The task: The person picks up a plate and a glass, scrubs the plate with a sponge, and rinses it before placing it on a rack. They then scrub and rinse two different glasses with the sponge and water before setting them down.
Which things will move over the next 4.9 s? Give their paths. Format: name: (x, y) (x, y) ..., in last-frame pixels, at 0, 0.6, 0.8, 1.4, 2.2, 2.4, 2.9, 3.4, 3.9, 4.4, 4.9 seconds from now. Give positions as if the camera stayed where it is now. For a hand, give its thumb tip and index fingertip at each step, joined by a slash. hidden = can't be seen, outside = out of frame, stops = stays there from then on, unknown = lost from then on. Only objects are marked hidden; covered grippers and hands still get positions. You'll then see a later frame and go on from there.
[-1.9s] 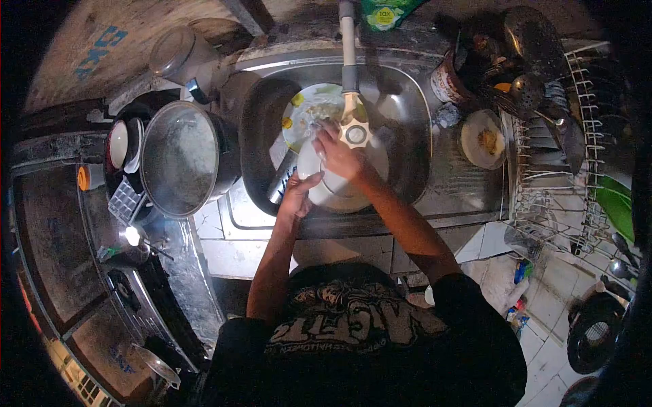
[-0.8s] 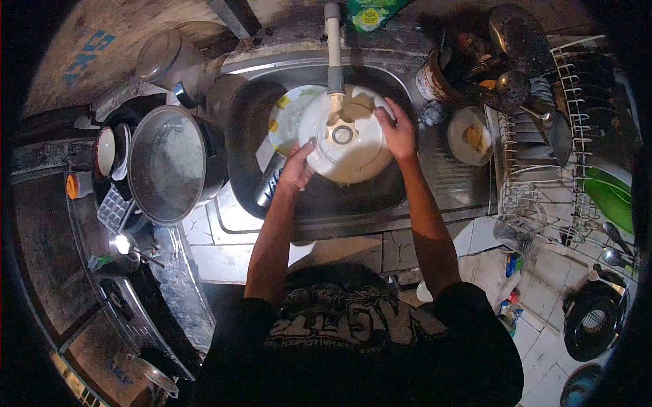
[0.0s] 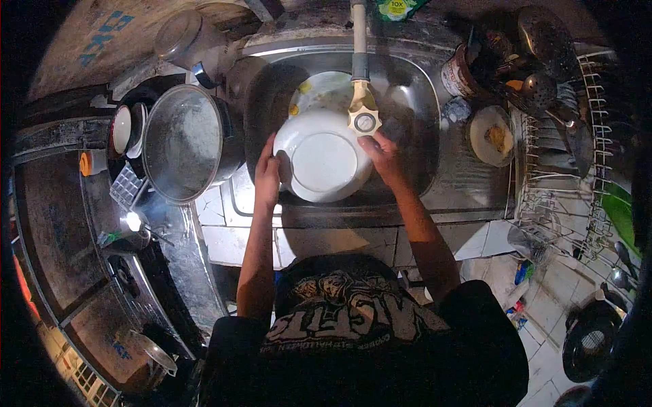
white deep plate: (323, 157) (410, 127) (421, 163) (387, 132) (332, 145) (365, 159) (428, 131) (408, 141) (369, 130) (370, 130) (370, 136)
left hand: (276, 157)/(274, 137) (349, 124)/(351, 119) (362, 132)/(371, 134) (340, 114)/(350, 113) (296, 161)/(300, 149) (324, 168)/(331, 160) (336, 121)/(353, 122) (351, 134)/(359, 131) (323, 138)/(329, 131) (326, 136)/(329, 125) (322, 132)/(324, 122)
right hand: (361, 140)/(364, 126) (446, 145)/(452, 128) (456, 180)/(456, 164) (428, 158)/(433, 142) (382, 140)/(381, 128) (413, 157)/(413, 145) (466, 154)/(471, 133) (460, 145)/(468, 126) (339, 158)/(333, 136) (354, 177)/(345, 163) (413, 177)/(406, 170)

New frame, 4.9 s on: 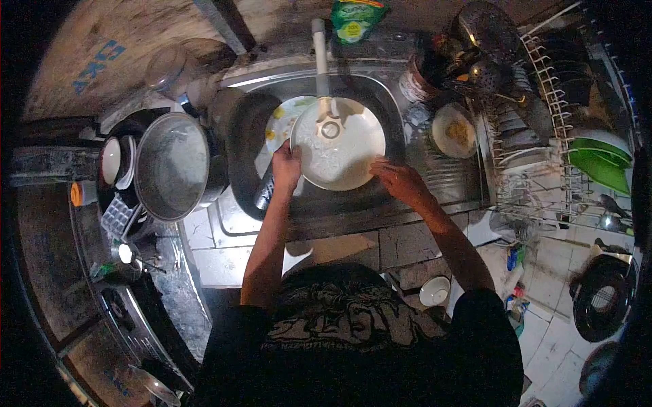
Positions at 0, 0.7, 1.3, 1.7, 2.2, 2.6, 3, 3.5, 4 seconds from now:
white deep plate: (338, 144) (269, 136) (462, 379) (628, 211) (616, 152) (627, 144) stops
left hand: (296, 148)/(297, 140) (248, 176)/(232, 142) (281, 220)/(282, 200) (273, 215)/(272, 189) (262, 202)/(255, 175) (271, 206)/(266, 179) (271, 213)/(269, 190) (285, 212)/(277, 180) (293, 216)/(288, 184)
right hand: (382, 177)/(375, 171) (359, 202)/(359, 183) (463, 298)/(477, 258) (620, 202)/(616, 194) (618, 148)/(609, 148) (596, 151)/(588, 145) (425, 179)/(423, 173) (586, 42)/(582, 27) (588, 46)/(580, 33)

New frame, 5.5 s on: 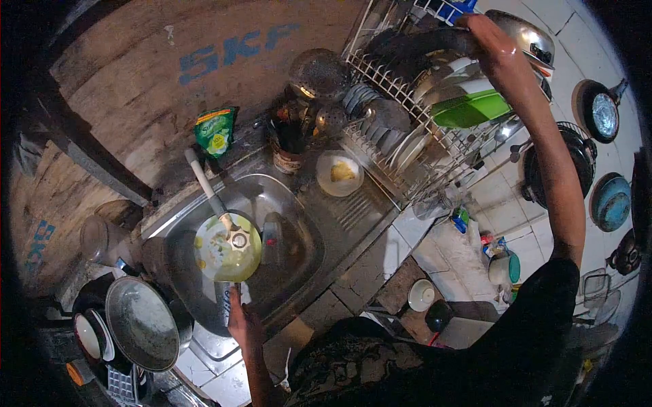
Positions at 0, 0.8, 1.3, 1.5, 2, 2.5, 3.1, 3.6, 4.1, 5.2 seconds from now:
clear drinking glass: (272, 235) (272, 235) (272, 235) (272, 235) (272, 235) (272, 233) (273, 231) (254, 265) (241, 257) (245, 252)
dark plate: (420, 44) (420, 64) (419, 65) (416, 68) (414, 65) (415, 69) stops
left hand: (244, 309)/(233, 292) (238, 313)/(221, 292) (233, 309)/(216, 289) (231, 309)/(214, 290) (232, 310)/(214, 292) (228, 300)/(214, 281) (255, 309)/(251, 299) (263, 279)/(238, 263) (239, 271)/(227, 253) (247, 278)/(236, 265)
right hand: (475, 43)/(459, 23) (440, 56)/(429, 48) (432, 51)/(433, 50) (431, 57)/(432, 55) (425, 62)/(421, 42) (380, 68)/(382, 54) (274, 256)/(262, 241) (253, 252)/(252, 244) (245, 271)/(235, 237) (250, 266)/(243, 232)

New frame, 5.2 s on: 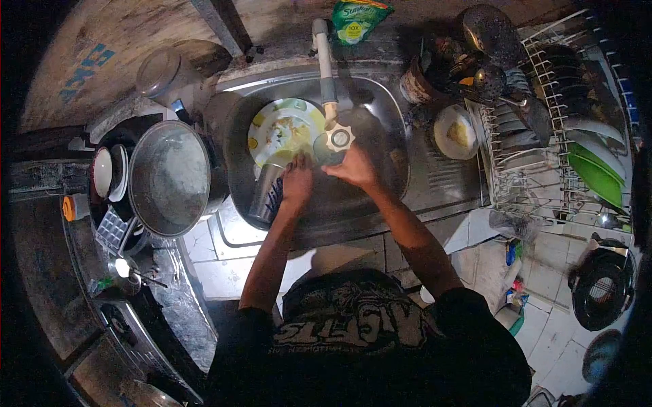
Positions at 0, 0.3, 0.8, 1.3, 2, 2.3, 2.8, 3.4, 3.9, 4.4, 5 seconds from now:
clear drinking glass: (328, 153) (332, 164) (335, 161) (327, 170) (316, 211) (306, 208) (310, 209) (324, 215) (313, 242) (320, 266) (304, 251)
yellow sponge: (458, 132) (458, 132) (458, 132) (458, 132) (452, 125) (462, 138) (459, 131) (452, 143) (286, 218) hidden hidden
left hand: (310, 178)/(305, 160) (332, 184)/(325, 161) (318, 139)/(328, 144) (319, 151)/(324, 150) (292, 188)/(310, 191) (287, 195)/(302, 193) (305, 211)/(295, 192) (322, 228)/(307, 184) (333, 234)/(341, 213) (343, 246)/(360, 227) (335, 230)/(344, 208)
right hand: (326, 170)/(338, 131) (327, 170)/(332, 142) (340, 143)/(342, 137) (347, 185)/(348, 162) (449, 132)/(455, 115) (466, 131)/(461, 119) (462, 117)/(469, 108) (458, 143)/(447, 126) (330, 229)/(322, 225) (345, 222)/(331, 220) (339, 216)/(325, 211)

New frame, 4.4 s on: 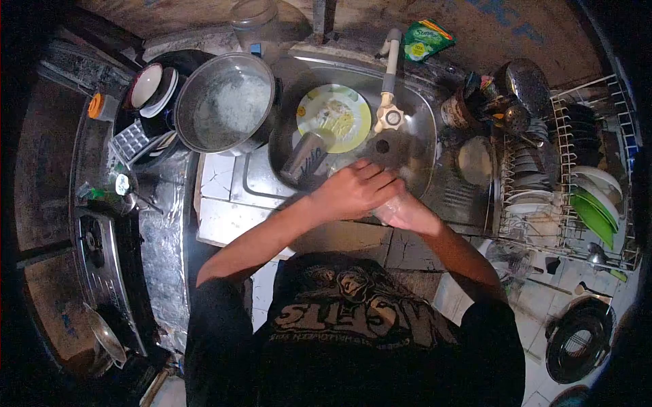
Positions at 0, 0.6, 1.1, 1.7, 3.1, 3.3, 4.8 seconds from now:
clear drinking glass: (365, 191) (360, 169) (349, 185) (342, 191) (366, 207) (392, 182) (366, 157)
yellow sponge: hidden hidden (370, 192) hidden (336, 210) (397, 178) (395, 123)
left hand: (374, 202)/(398, 183) (374, 182)/(391, 160) (353, 211)/(375, 179) (350, 220)/(363, 197) (373, 229)/(391, 194) (376, 206)/(389, 161) (365, 111)/(381, 117)
right hand: (377, 187)/(365, 182) (381, 171)/(369, 165) (369, 191)/(359, 186) (369, 192)/(357, 187) (374, 216)/(364, 213) (405, 197)/(398, 183) (382, 128)/(376, 111)

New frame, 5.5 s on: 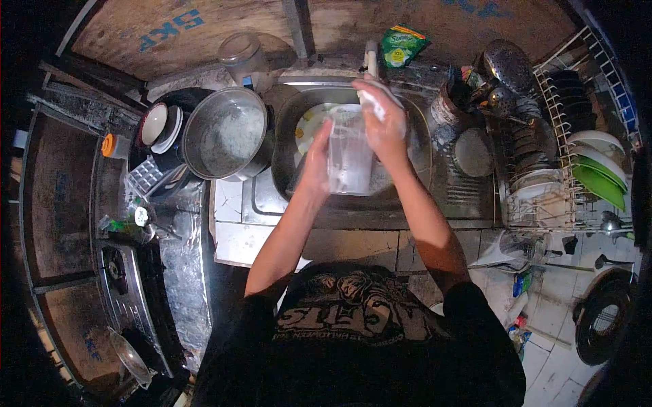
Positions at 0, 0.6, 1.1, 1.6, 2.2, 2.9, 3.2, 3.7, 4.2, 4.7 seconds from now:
clear drinking glass: (349, 150) (339, 139) (334, 142) (333, 133) (329, 128) (339, 139) (322, 119) (305, 116) (311, 123) (353, 169)
yellow sponge: (371, 103) (349, 153) (349, 139) (328, 189) (339, 130) (357, 157) (341, 159) (329, 165) (334, 166) (482, 153)
left hand: (326, 120)/(349, 117) (318, 116)/(350, 109) (316, 122)/(341, 114) (304, 108)/(346, 114) (318, 101)/(341, 102) (349, 129)/(334, 109) (338, 112)/(321, 97) (309, 99)/(286, 97) (314, 106)/(291, 104) (351, 144)/(353, 147)
right hand: (363, 112)/(351, 90) (343, 144)/(332, 135) (346, 139)/(338, 121) (321, 178)/(307, 166) (335, 129)/(330, 105) (357, 103)/(341, 106) (343, 121)/(326, 121) (334, 126)/(324, 120) (344, 147)/(336, 142) (479, 140)/(485, 137)

